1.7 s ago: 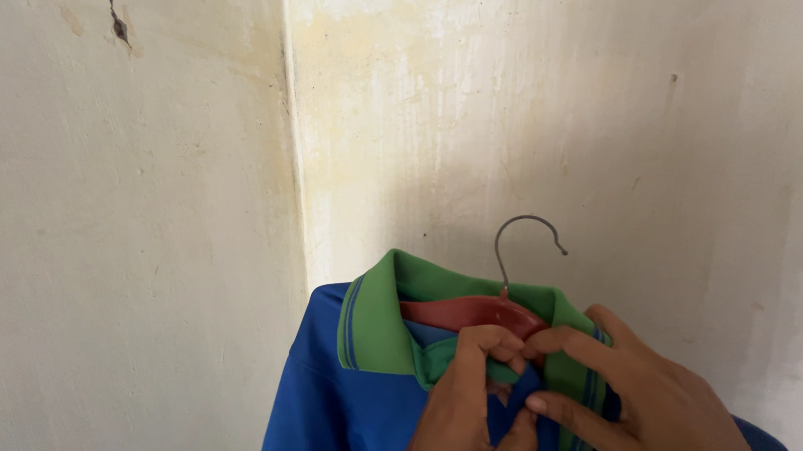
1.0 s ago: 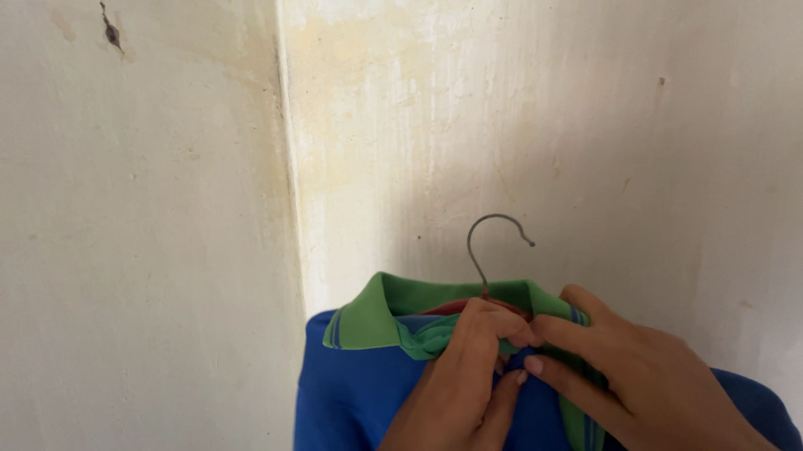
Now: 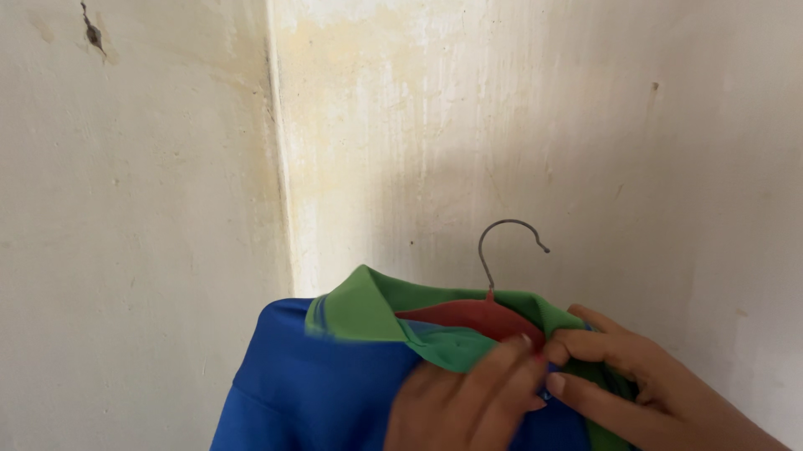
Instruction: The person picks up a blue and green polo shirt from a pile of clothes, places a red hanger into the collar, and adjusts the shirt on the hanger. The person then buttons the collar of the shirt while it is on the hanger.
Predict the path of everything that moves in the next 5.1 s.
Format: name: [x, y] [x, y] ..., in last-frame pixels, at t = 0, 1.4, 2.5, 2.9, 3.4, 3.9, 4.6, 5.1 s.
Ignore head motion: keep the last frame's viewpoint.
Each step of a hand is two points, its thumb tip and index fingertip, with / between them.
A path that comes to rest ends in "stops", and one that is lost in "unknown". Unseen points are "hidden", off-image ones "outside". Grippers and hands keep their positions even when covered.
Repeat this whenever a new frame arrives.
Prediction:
blue polo shirt with green collar: [445, 376] [423, 393] [440, 413] [450, 418] [445, 423] [436, 425] [442, 438] [454, 448]
red hanger with metal hook: [486, 316] [484, 340] [475, 370] [479, 368] [473, 373] [473, 379] [472, 391] [475, 392]
left hand: [538, 398]/[536, 366] [512, 409]/[509, 409] [507, 440]/[500, 408] [507, 449]/[500, 408] [506, 448]/[495, 404] outside/[497, 420] [489, 449]/[489, 428] outside/[488, 430]
right hand: [558, 381]/[553, 366] outside/[547, 433] outside outside/[547, 449] outside outside/[535, 422] outside outside

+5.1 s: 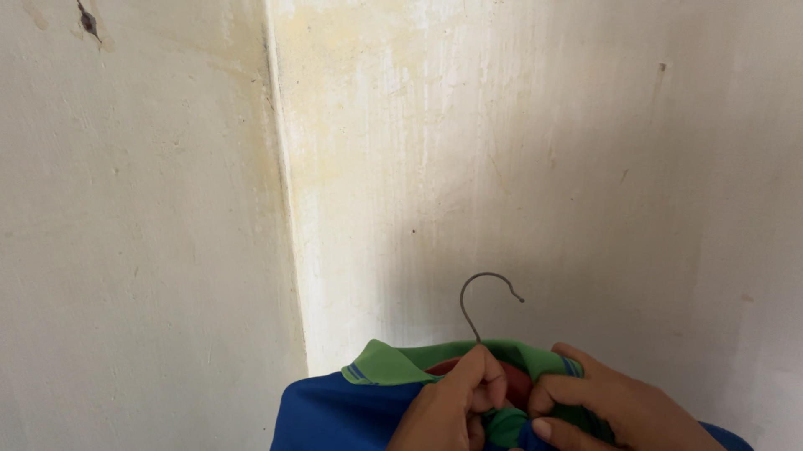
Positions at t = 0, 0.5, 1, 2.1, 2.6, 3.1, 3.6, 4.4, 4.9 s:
blue polo shirt with green collar: [458, 416] [458, 416] [470, 412] [468, 404] [454, 396] [459, 401] [466, 406] [490, 415] [494, 416]
red hanger with metal hook: [474, 361] [472, 362] [477, 361] [478, 362] [481, 356] [475, 357] [479, 358] [464, 327] [467, 326]
left hand: [512, 419]/[489, 396] [524, 435]/[505, 406] [531, 435]/[510, 408] [513, 422]/[523, 405] [523, 433]/[516, 411] [518, 424]/[507, 409] [528, 422]/[514, 415] [505, 386]/[494, 370] [495, 392]/[488, 381]
right hand: [538, 420]/[549, 423] [542, 448]/[542, 423] [550, 435]/[558, 425] [548, 436]/[557, 420] [559, 439]/[568, 424] [538, 424]/[543, 404] [549, 422]/[551, 410] [519, 388]/[527, 373] [516, 397]/[521, 376]

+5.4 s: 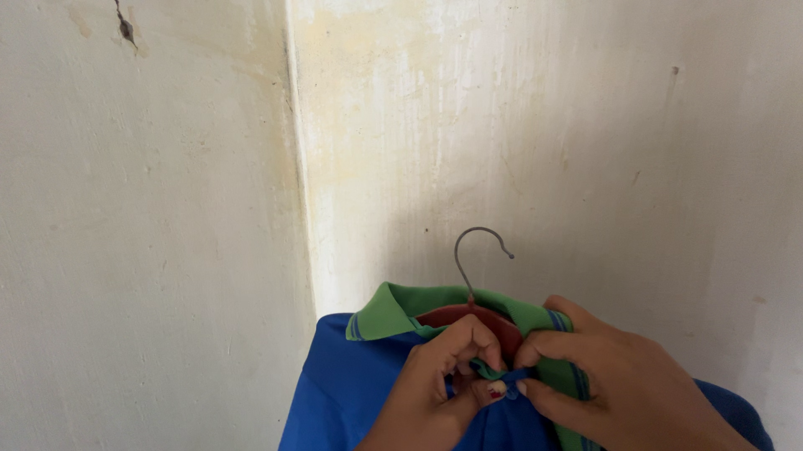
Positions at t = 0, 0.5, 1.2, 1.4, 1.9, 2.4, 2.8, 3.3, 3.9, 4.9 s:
blue polo shirt with green collar: [496, 398] [491, 400] [479, 401] [485, 406] [486, 414] [484, 420] [476, 417] [469, 423] [471, 434] [475, 425]
red hanger with metal hook: [472, 313] [470, 314] [475, 327] [475, 332] [474, 344] [469, 368] [477, 361] [461, 379] [459, 386] [458, 372]
left hand: [498, 390]/[492, 368] [516, 398]/[500, 354] [521, 426]/[503, 373] [510, 406]/[501, 374] [507, 427]/[480, 389] [471, 440]/[484, 433] outside outside [471, 443]/[485, 431] [472, 433]/[468, 413]
right hand: [514, 391]/[518, 371] [528, 386]/[527, 380] [517, 402]/[540, 402] [515, 405]/[544, 408] [527, 436]/[543, 418] [546, 432]/[519, 411] [555, 419]/[525, 404] outside/[516, 430] outside [516, 443]/[511, 425]

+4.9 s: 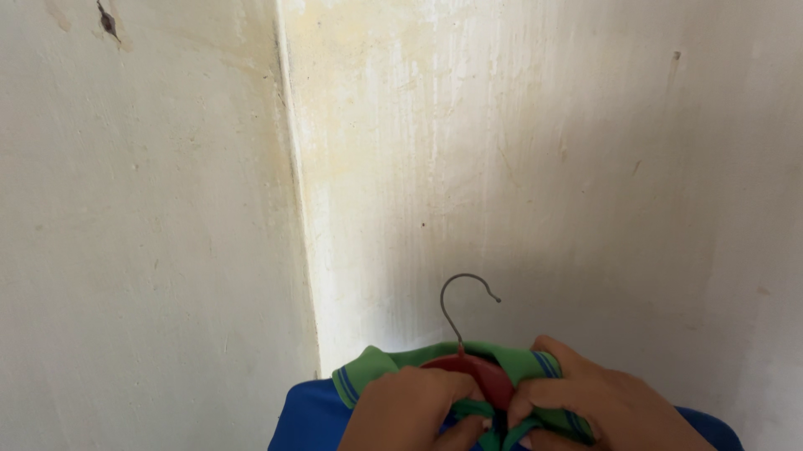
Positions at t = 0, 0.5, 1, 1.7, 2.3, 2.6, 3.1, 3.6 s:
blue polo shirt with green collar: [483, 420] [484, 408] [486, 402] [501, 372] [494, 374] [492, 374] [480, 379] [480, 388]
red hanger with metal hook: [464, 366] [461, 344] [466, 328] [449, 284] [445, 289] [442, 292] [442, 295] [446, 309]
left hand: [481, 428]/[475, 408] [479, 396]/[471, 383] [483, 378]/[478, 374] [477, 343]/[471, 331] [466, 339]/[457, 324] [463, 342]/[455, 329] [473, 350]/[465, 339] [471, 350]/[469, 345]
right hand: [526, 437]/[520, 419] [506, 409]/[506, 385] [512, 387]/[509, 368] [491, 332]/[496, 309] [478, 334]/[478, 313] [485, 339]/[483, 316] [491, 342]/[484, 328] [477, 359]/[484, 346]

